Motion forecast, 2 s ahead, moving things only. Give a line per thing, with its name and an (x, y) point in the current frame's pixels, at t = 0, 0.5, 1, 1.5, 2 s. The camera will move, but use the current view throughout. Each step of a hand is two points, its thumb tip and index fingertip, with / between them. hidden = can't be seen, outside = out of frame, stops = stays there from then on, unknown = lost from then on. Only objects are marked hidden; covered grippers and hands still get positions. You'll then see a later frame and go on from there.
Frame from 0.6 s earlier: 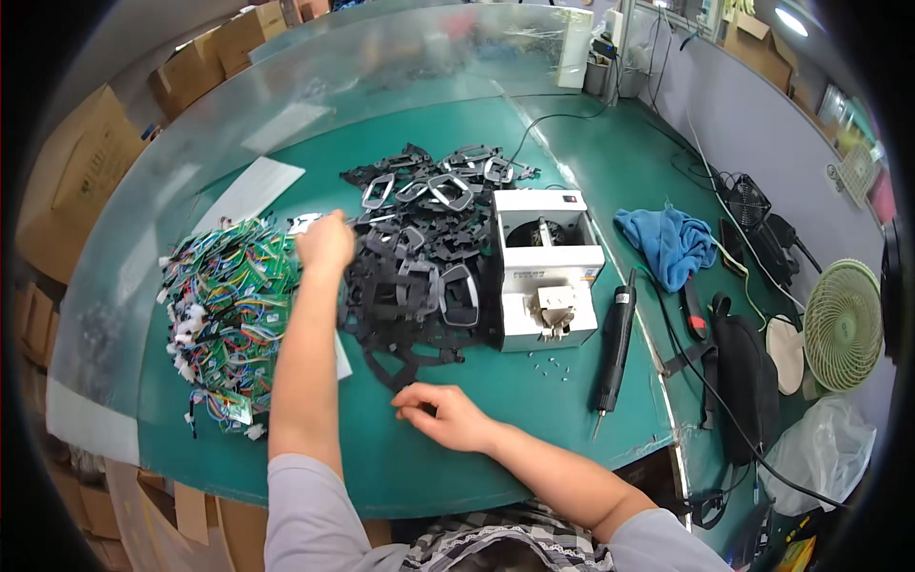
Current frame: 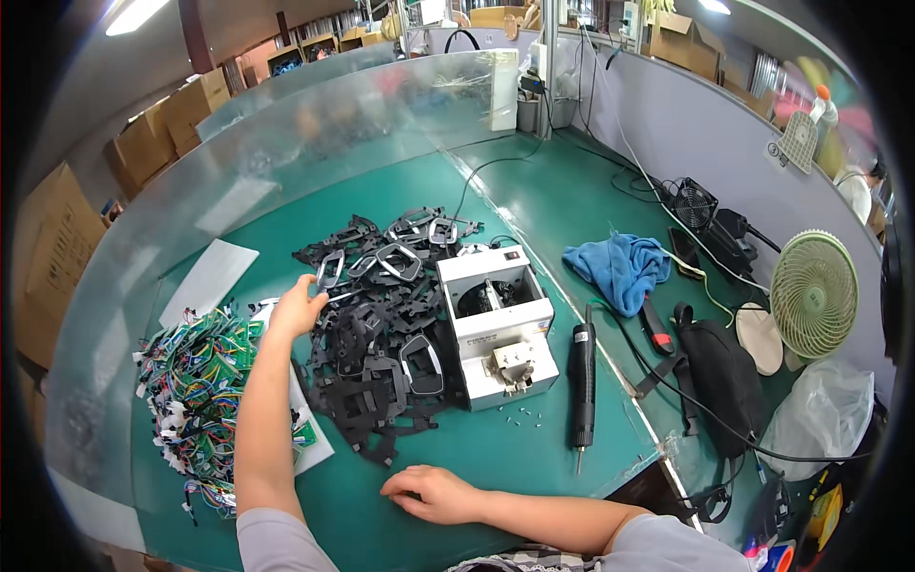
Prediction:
black plastic frame piece: hidden (255, 312) (289, 352) (350, 413) (460, 494)
left hand: (319, 303)/(306, 287) (282, 307)/(273, 303) (290, 259)/(288, 259) (375, 409)/(368, 404) (441, 484)/(437, 468)
right hand: (397, 500)/(387, 493) (387, 500)/(379, 496) (385, 494)/(378, 489) (427, 463)/(411, 434) (476, 466)/(467, 455)

